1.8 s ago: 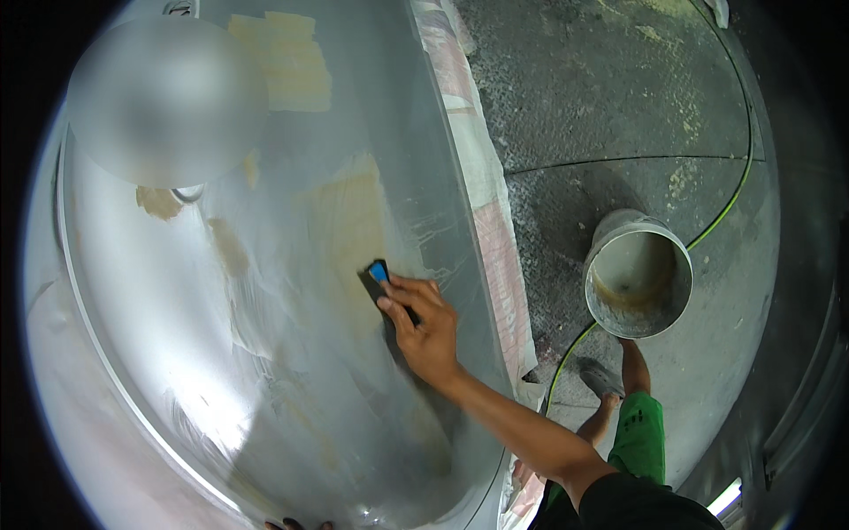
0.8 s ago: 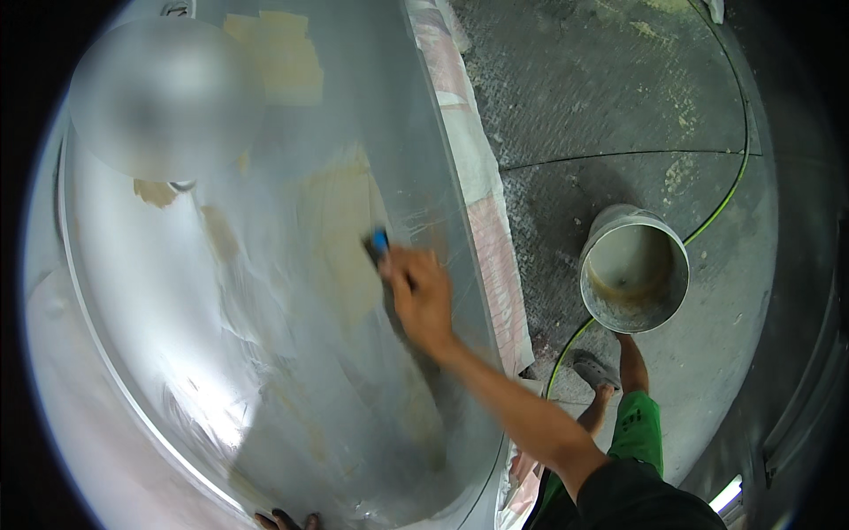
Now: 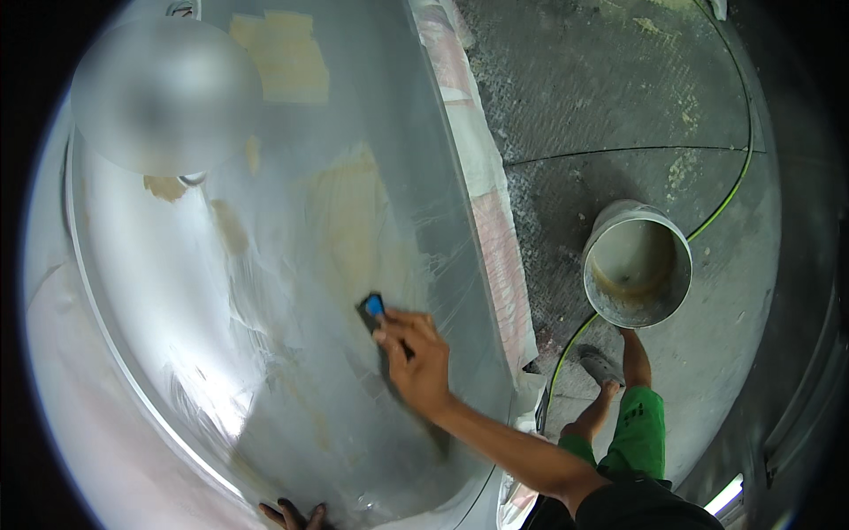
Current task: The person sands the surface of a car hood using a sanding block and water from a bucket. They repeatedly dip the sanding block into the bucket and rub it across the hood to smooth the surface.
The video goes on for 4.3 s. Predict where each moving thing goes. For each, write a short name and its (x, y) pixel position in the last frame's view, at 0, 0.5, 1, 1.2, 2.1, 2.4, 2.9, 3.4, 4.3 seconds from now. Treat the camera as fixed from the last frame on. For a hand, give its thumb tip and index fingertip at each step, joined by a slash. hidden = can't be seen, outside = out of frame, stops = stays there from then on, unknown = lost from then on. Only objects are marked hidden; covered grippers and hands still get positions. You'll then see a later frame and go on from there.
blue sanding block wrapped in dark sandpaper: (381, 322) (388, 304) (404, 298) (367, 343) (363, 224) (363, 211) (381, 131) (380, 215) hidden
left hand: outside/(317, 502) outside/(318, 502) outside/(318, 503) outside/(317, 502) outside/(319, 507) outside/(324, 507) outside/(324, 507) outside/(323, 510) (336, 529)/(271, 529)
right hand: (382, 332)/(379, 323) (391, 316)/(387, 316) (398, 307)/(399, 302) (368, 353)/(366, 348) (369, 239)/(367, 237) (365, 220)/(365, 219) (382, 151)/(384, 146) (383, 219)/(382, 214) (644, 237)/(647, 230)

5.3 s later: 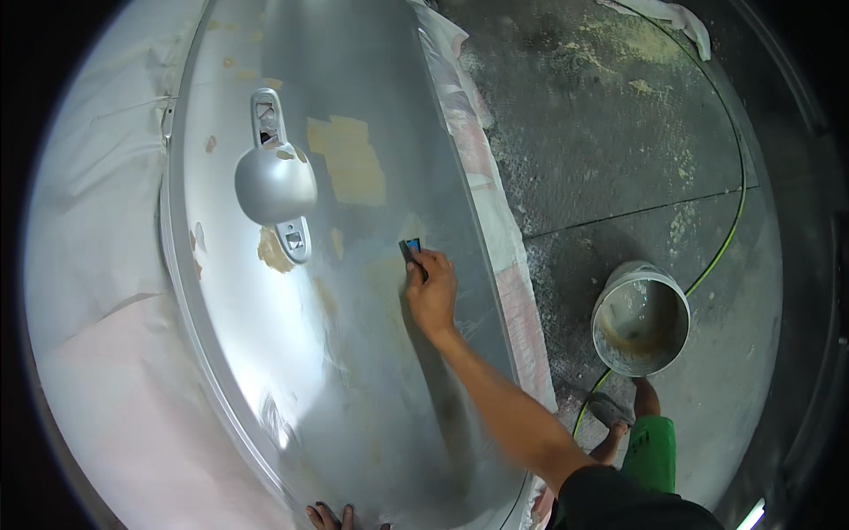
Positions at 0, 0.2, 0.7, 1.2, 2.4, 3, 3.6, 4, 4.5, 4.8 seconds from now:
blue sanding block wrapped in dark sandpaper: (414, 257) (376, 278) (387, 273) (413, 258) (407, 250) (340, 221) (341, 249) (345, 213) (350, 266) (334, 243)
right hand: (403, 272)/(402, 260) (398, 282)/(394, 270) (383, 288)/(382, 271) (402, 274)/(402, 258) (407, 259)/(406, 250) (342, 234)/(340, 217) (346, 257)/(343, 245) (352, 233)/(349, 229) (348, 265)/(349, 257) (334, 245)/(336, 236)

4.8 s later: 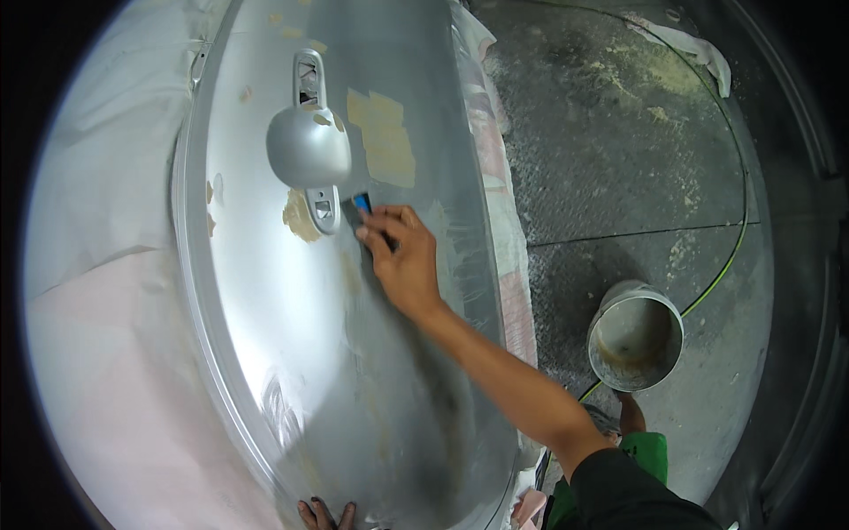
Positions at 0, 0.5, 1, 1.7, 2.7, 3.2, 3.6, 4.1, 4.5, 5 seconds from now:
blue sanding block wrapped in dark sandpaper: (366, 217) (388, 196) (518, 275) (700, 401) (676, 391) (672, 398) (694, 382) (683, 400) (671, 417) (652, 442)
left hand: (388, 525)/(350, 500) (387, 524)/(350, 500) (382, 524)/(346, 502) (640, 333)/(632, 323) (646, 331)/(646, 323) (621, 328)/(629, 326) (516, 334)/(521, 336) (432, 333)/(419, 303) (495, 402)/(486, 381) (504, 481)/(478, 474)
right hand: (366, 219)/(368, 210) (386, 223)/(382, 219) (526, 269)/(525, 263) (704, 395)/(706, 392) (680, 387)/(682, 384) (680, 390)/(679, 384) (694, 376)/(691, 370) (684, 344)/(683, 328) (680, 342)/(674, 320) (644, 443)/(640, 431)

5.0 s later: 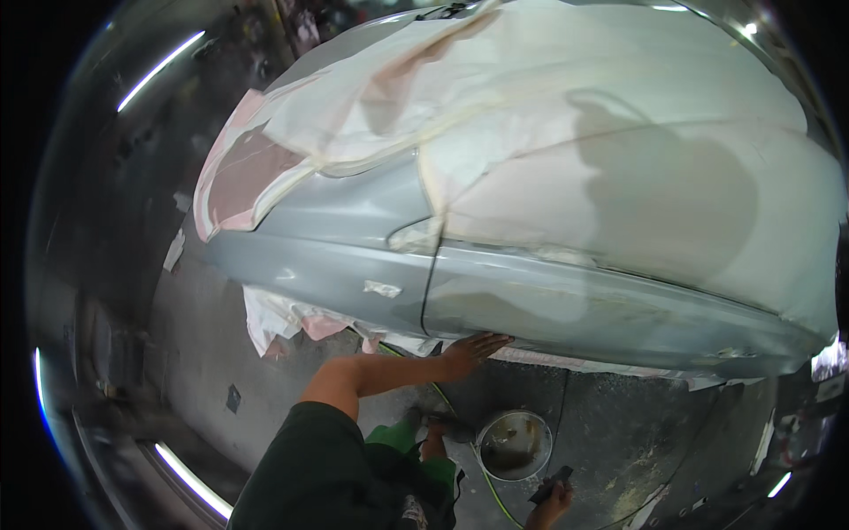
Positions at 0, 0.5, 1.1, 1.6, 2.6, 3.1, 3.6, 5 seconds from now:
blue sanding block wrapped in dark sandpaper: (552, 485) (584, 521) outside outside (579, 513) (555, 461) (550, 471) (717, 356)
left hand: (482, 359)/(506, 343) (557, 347)/(547, 300) (594, 310)/(531, 273) (559, 289)/(493, 250) (548, 369)/(547, 328) (451, 392)/(456, 383) (514, 414)/(512, 399) (641, 340)/(653, 338)
right hand: (558, 481)/(558, 476) (547, 478)/(548, 471) outside outside (583, 509)/(583, 508) (558, 461)/(557, 463) (558, 478)/(556, 479) (709, 358)/(716, 356)

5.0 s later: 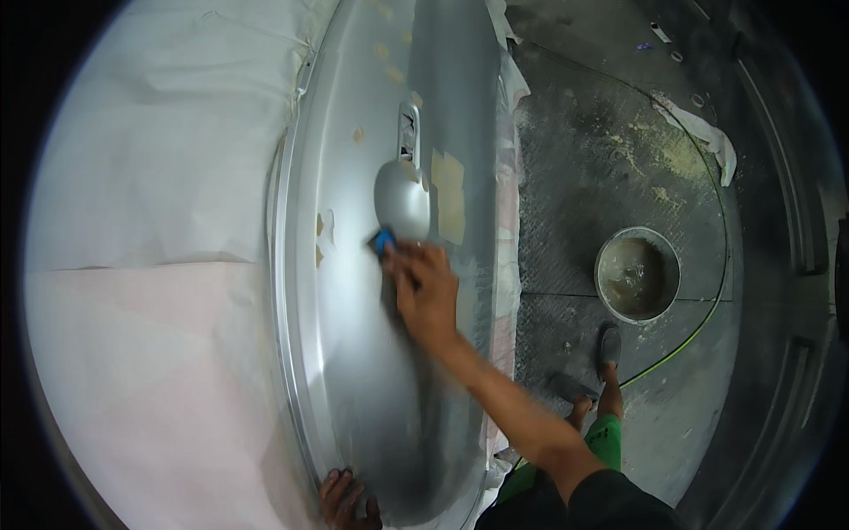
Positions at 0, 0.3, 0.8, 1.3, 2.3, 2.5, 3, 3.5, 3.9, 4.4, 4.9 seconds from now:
blue sanding block wrapped in dark sandpaper: (390, 252) (397, 260) (384, 307) (396, 235) (408, 306) (394, 264) (399, 321) (414, 249) (386, 294) (365, 268) hidden
left hand: (369, 490)/(359, 485) (371, 495)/(359, 485) (372, 503)/(356, 487) (371, 503)/(355, 488) (372, 505)/(357, 490) (372, 506)/(357, 489) (372, 501)/(359, 491) (373, 504)/(359, 489) (374, 503)/(360, 489) (372, 508)/(358, 499) (432, 482)/(411, 468)
right hand: (397, 277)/(390, 258) (397, 279)/(392, 261) (387, 301)/(383, 285) (393, 268)/(389, 251) (409, 319)/(404, 301) (401, 297)/(395, 280) (399, 316)/(396, 301) (407, 278)/(405, 261) (392, 301)/(387, 284) (376, 296)/(369, 276) (520, 222)/(514, 206)

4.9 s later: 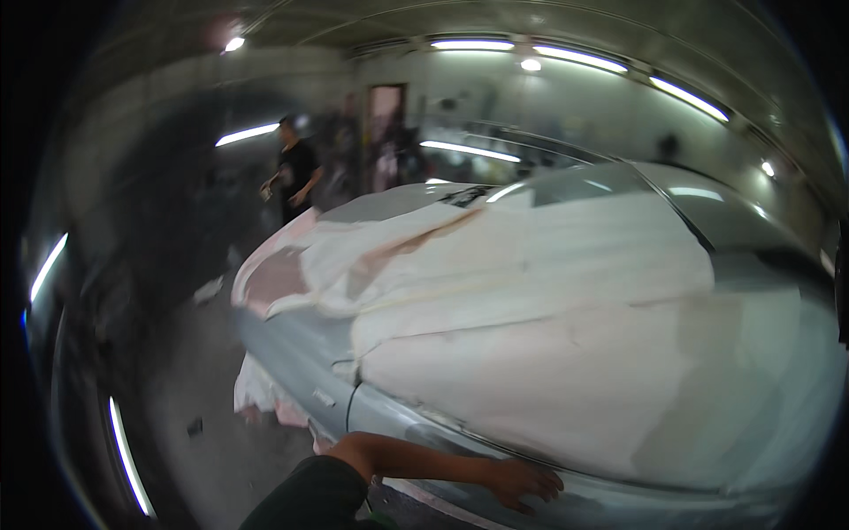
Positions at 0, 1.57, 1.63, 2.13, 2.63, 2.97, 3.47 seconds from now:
left hand: (526, 511)/(542, 500) outside outside outside outside (391, 524)/(397, 521) outside

